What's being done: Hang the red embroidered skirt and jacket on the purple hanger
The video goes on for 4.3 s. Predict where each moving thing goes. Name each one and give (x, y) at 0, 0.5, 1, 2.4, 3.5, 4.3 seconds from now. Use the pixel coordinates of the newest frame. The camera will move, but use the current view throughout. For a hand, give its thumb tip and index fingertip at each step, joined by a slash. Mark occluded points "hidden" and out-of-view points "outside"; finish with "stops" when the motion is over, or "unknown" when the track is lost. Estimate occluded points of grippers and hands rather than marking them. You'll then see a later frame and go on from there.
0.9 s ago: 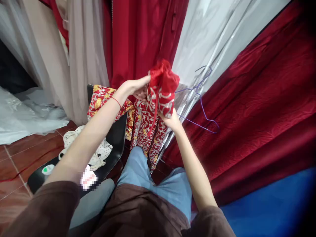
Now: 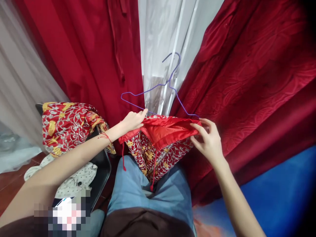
left hand: (144, 124)/(145, 111) (141, 128)/(151, 128) (147, 118)/(149, 121) (147, 120)/(149, 121) (135, 128)/(135, 131) (122, 118)/(126, 115)
right hand: (192, 134)/(190, 124) (185, 143)/(186, 145) (194, 138)/(192, 140) (181, 105)/(180, 105) (179, 109)/(178, 108) (178, 109)/(178, 108)

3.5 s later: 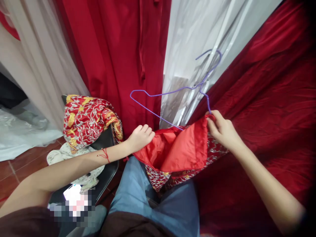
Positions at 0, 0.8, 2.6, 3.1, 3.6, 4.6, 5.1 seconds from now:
red embroidered skirt: (173, 157) (169, 153) (174, 140) (180, 145) (179, 142) (174, 147) (174, 142)
left hand: (149, 133)/(148, 135) (136, 119)/(140, 116) (145, 89)/(145, 90) unknown
right hand: (207, 120)/(206, 118) (205, 119)/(205, 118) (240, 118)/(232, 124) (247, 129)/(246, 134) (257, 116)/(258, 124) (196, 129)/(194, 124) (167, 111)/(162, 106)

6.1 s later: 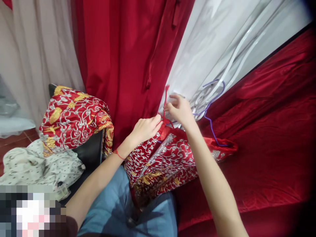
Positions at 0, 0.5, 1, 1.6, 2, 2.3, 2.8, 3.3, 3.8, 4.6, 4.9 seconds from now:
red embroidered skirt: (168, 159) (175, 158) (175, 158) (173, 156) (174, 154) (172, 153) (174, 152) (175, 152) (175, 152) (177, 160) (181, 161)
left hand: (161, 122)/(157, 122) (162, 121)/(156, 122) (162, 122)/(156, 124) (150, 132)/(146, 126) (142, 163)/(142, 162) (139, 160)/(140, 161) (144, 161)/(141, 165) (146, 158)/(148, 159) (146, 157)/(148, 155) (168, 120)/(164, 121) (162, 133)/(163, 133)
right hand: (165, 100)/(165, 97) (149, 158)/(148, 163) (149, 159)/(147, 162) (151, 163)/(146, 164) (149, 162)/(145, 164) (146, 161)/(142, 162) (154, 147)/(149, 145) (165, 125)/(159, 125) (168, 125)/(163, 124) (162, 135)/(158, 136) (164, 139)/(159, 141)

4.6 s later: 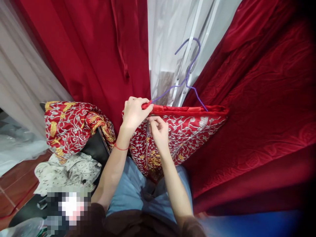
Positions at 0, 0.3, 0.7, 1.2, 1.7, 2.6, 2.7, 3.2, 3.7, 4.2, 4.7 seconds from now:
red embroidered skirt: (170, 137) (172, 137) (167, 132) (168, 133) stops
left hand: (153, 102)/(150, 105) (147, 116)/(149, 116) (144, 142)/(147, 144) (143, 133)/(144, 133) (147, 112)/(147, 113) (139, 125)/(141, 128) (141, 126)/(143, 131) (144, 128)/(146, 132) (149, 128)/(150, 127) (143, 126)/(144, 128) (144, 124)/(144, 127)
right hand: (150, 118)/(147, 121) (153, 121)/(149, 125) (142, 123)/(144, 127) (145, 123)/(147, 122) (143, 127)/(144, 127) (147, 133)/(145, 135) (148, 130)/(147, 131) (147, 122)/(146, 120) (148, 122)/(146, 118) (150, 124)/(148, 123) (151, 122)/(156, 117)

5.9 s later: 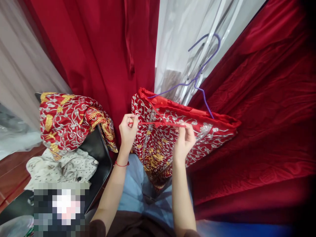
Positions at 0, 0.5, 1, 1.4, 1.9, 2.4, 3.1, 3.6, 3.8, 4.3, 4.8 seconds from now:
left hand: (138, 116)/(136, 119) (133, 117)/(132, 119) (148, 121)/(146, 120) (150, 119)/(153, 124) (152, 122)/(156, 121) (153, 121)/(157, 123) (136, 96)/(138, 99) (153, 102)/(151, 107) (147, 100)/(144, 105) (145, 102)/(146, 106) (141, 96)/(141, 95)
right hand: (181, 125)/(177, 125) (179, 124)/(178, 134) (213, 135)/(183, 140) (158, 128)/(159, 137) (153, 121)/(154, 127) (154, 121)/(152, 127) (188, 107)/(181, 110) (154, 102)/(154, 107) (164, 101)/(163, 107) (178, 106)/(176, 118) (155, 118)/(151, 111)

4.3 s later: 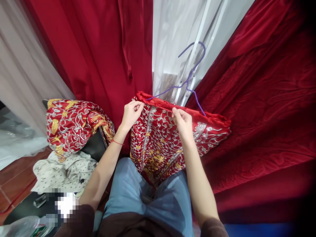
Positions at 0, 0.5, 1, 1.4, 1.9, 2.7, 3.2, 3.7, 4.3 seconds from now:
left hand: (143, 105)/(144, 109) (138, 99)/(139, 98) (152, 122)/(149, 120) (152, 115)/(149, 115) (141, 105)/(141, 105) (137, 105)/(139, 103) (138, 110)/(138, 103) (141, 100)/(142, 99) (143, 106)/(143, 107)
right hand: (172, 107)/(172, 119) (152, 119)/(148, 113) (149, 118)/(145, 116) (152, 113)/(151, 114) (162, 110)/(161, 110) (165, 115)/(163, 112) (178, 120)/(179, 115) (222, 118)/(224, 122) (214, 119)/(219, 124)

